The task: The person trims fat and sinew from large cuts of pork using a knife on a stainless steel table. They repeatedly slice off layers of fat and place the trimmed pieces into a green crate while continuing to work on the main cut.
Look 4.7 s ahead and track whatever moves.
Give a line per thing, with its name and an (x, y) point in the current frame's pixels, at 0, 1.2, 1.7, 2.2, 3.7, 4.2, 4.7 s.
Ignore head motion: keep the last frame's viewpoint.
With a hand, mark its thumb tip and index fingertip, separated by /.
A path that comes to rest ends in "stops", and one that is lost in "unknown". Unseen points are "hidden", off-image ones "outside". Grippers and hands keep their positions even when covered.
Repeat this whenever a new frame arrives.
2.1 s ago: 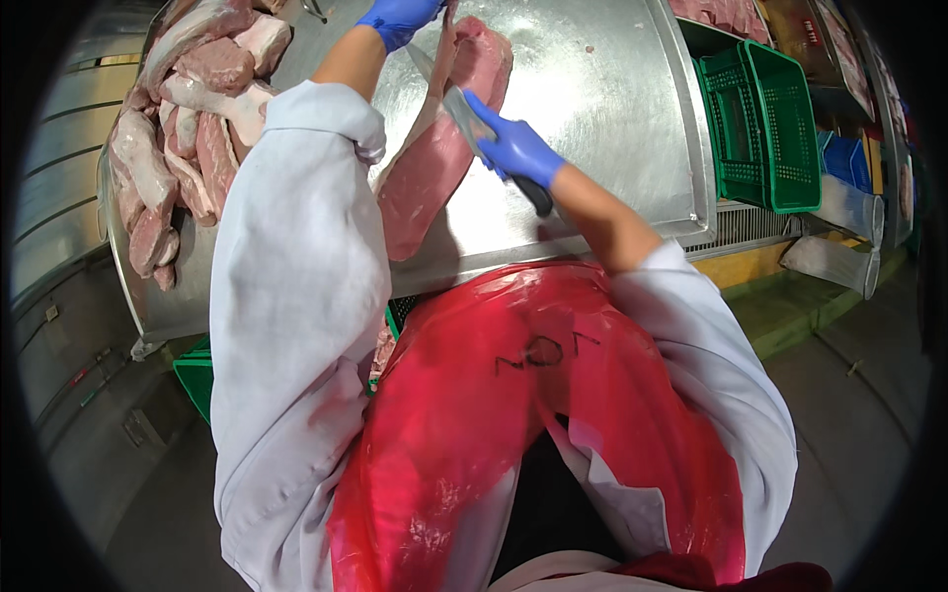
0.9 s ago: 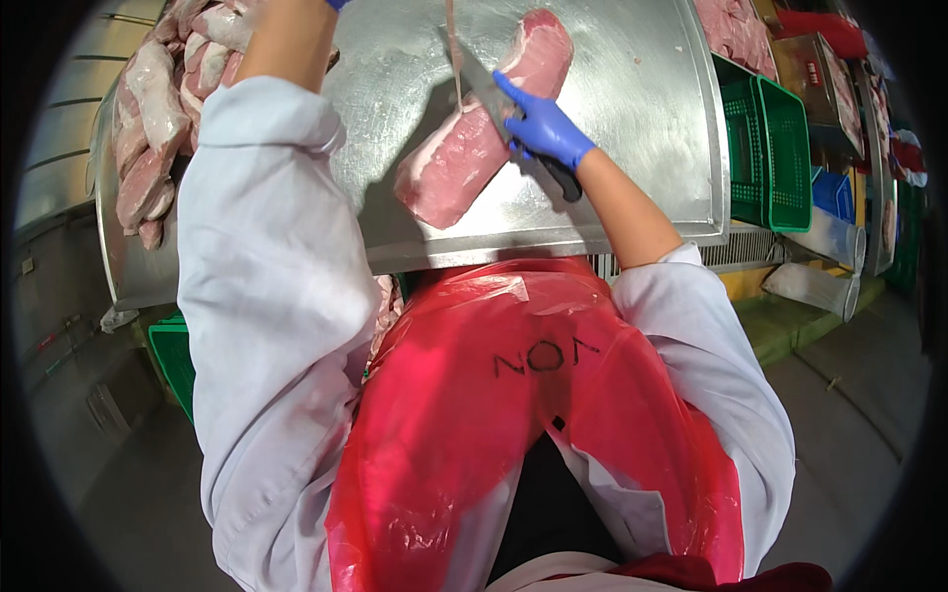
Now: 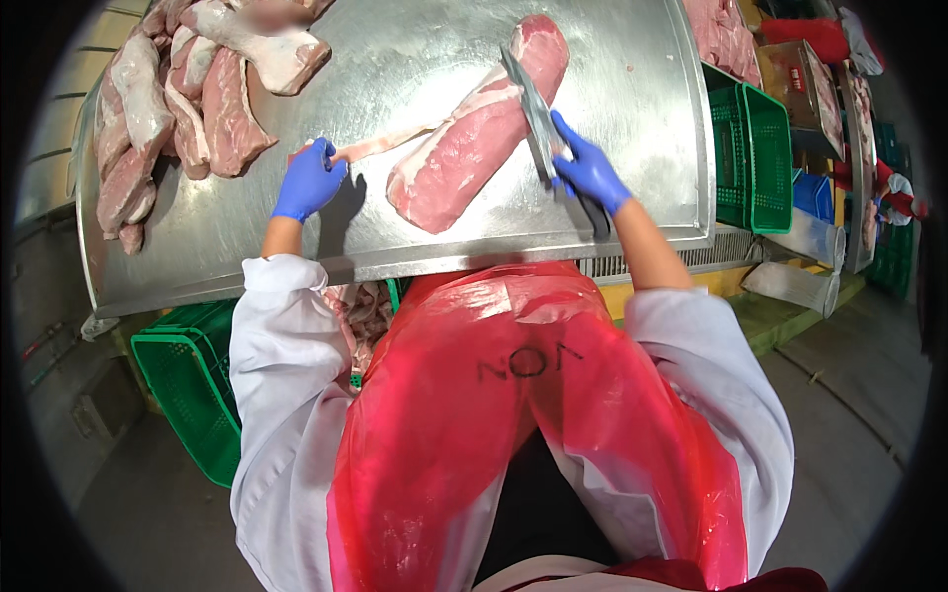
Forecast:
large knife with black handle: (548, 141) (504, 115) (501, 187) (546, 176) (438, 190) (471, 256) (671, 193)
long pale strip of fat and sinew: (378, 145) (432, 127) (427, 119) (382, 138) (365, 178) (440, 102) (570, 133)
left hand: (341, 160)/(326, 155) (484, 87)/(475, 90) (475, 68)/(466, 75) (395, 115)/(401, 89) (348, 148)/(338, 138) (386, 22)/outside (574, 152)/(554, 148)
right hand: (555, 154)/(552, 110) (508, 127)/(512, 87) (497, 181)/(501, 140) (543, 193)/(541, 144) (433, 192)/(403, 160) (494, 247)/(445, 230) (670, 204)/(681, 166)

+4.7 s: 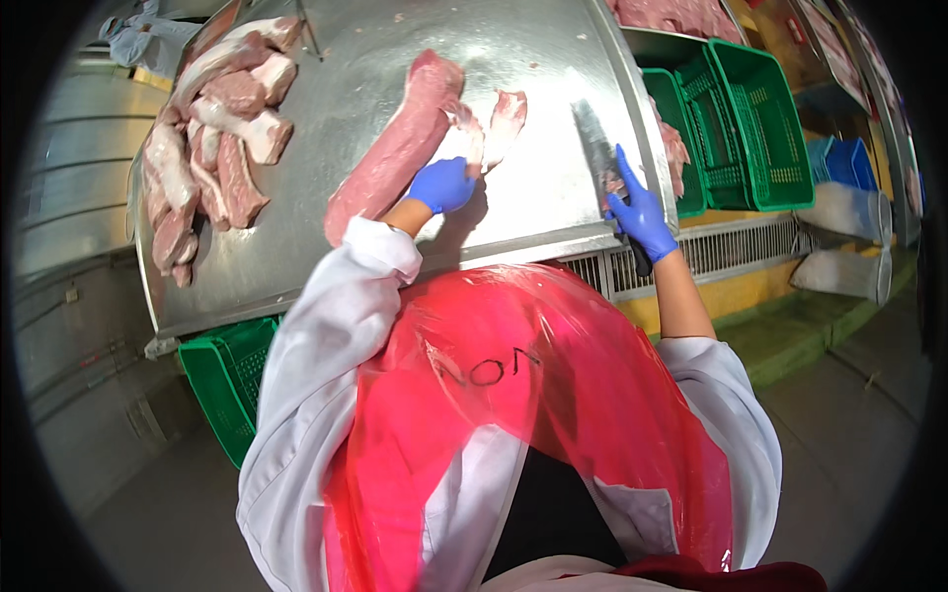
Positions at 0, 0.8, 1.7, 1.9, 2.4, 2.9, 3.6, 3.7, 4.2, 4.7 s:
large knife with black handle: (610, 185) (542, 162) (623, 187) (589, 181) (542, 186) (482, 157) (567, 190) (591, 184) (713, 226) (685, 189)
long pale strip of fat and sinew: (477, 148) (493, 159) (488, 167) (464, 195) (476, 218) (482, 221) (460, 167) (502, 129) (755, 94) hidden
left hand: (480, 164)/(469, 165) (475, 159)/(464, 161) (498, 164)/(482, 167) (463, 247)/(465, 228) (467, 175)/(463, 174) (484, 188)/(478, 188) (441, 126)/(434, 125) (478, 96)/(470, 90) (719, 94)/(737, 63) (431, 201)/(426, 196)
right hand: (612, 198)/(617, 152) (574, 181)/(545, 144) (630, 204)/(627, 162) (608, 204)/(602, 165) (569, 197)/(540, 168) (524, 173)/(481, 148) (596, 210)/(573, 170) (614, 214)/(601, 170) (701, 242)/(732, 219) (677, 218)/(703, 180)

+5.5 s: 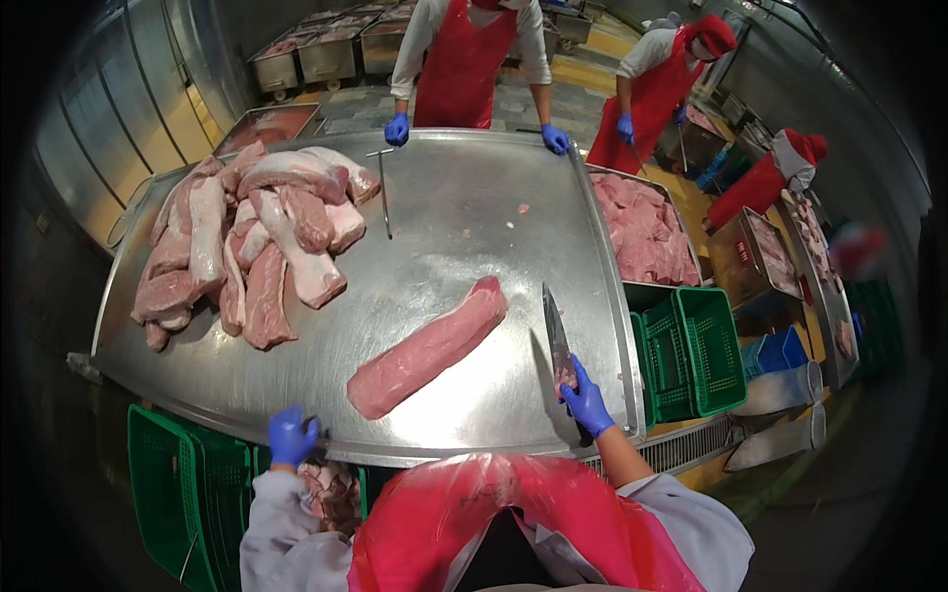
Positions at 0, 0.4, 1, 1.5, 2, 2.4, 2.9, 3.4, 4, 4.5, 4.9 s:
large knife with black handle: (563, 367) (586, 399) (578, 374) (582, 374) (558, 338) (510, 286) (527, 339) (555, 314) (491, 288) (532, 327) (537, 310)
long pink pork loin: (430, 351) (468, 336) (521, 360) (521, 360) (520, 362) (521, 361) (520, 361) (521, 362) (517, 365) (521, 361) (517, 348)
left hand: (323, 428)/(305, 407) (435, 392)/(440, 342) (455, 379)/(439, 356) (453, 291)/(446, 274) (498, 282)/(499, 281) (496, 281)/(498, 280) (480, 283)/(483, 283) (482, 289)/(470, 300) (472, 289)/(472, 297) (479, 284)/(479, 291) (485, 279)/(484, 285)
right hand: (564, 387)/(575, 356) (579, 418)/(589, 400) (570, 391)/(579, 373) (573, 388)/(579, 375) (549, 355)/(563, 336) (515, 298)/(519, 275) (530, 349)/(524, 319) (554, 329)/(564, 293) (495, 293)/(496, 266) (531, 327)/(512, 305) (539, 312)/(512, 296)

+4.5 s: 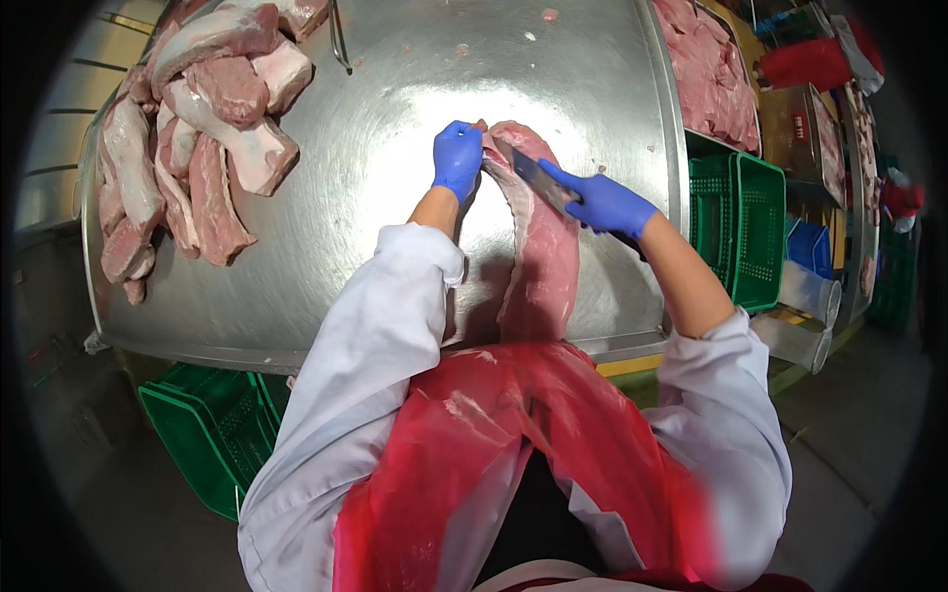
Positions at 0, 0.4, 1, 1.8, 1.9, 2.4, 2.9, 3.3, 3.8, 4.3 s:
large knife with black handle: (561, 194) (570, 172) (537, 165) (556, 211) (572, 217) (540, 248) (534, 314) (543, 261) (588, 352) (593, 329)
long pink pork loin: (544, 237) (539, 228) (544, 230) (529, 246) (529, 246) (529, 246) (529, 246) (529, 246) (529, 246) (518, 238)
tapered pink strip of sinew: hidden (489, 137) (529, 140) (494, 188) (506, 177) (530, 185) (483, 280) (267, 476) hidden hidden
left hand: (482, 123)/(483, 132) (491, 122)/(490, 130) (523, 122)/(526, 120) (463, 171)/(463, 150) (479, 159)/(480, 137) (501, 116)/(509, 89) (358, 211)/(348, 156) (232, 518)/(208, 505) (268, 411)/(242, 398) (494, 236)/(492, 237)
right hand: (560, 194)/(532, 158) (573, 175)/(533, 146) (561, 185)/(530, 159) (571, 219)/(537, 186) (582, 227)/(549, 194) (564, 266)/(534, 225) (549, 323)/(511, 289) (550, 275)/(534, 227) (590, 366)/(570, 314) (586, 344)/(606, 289)

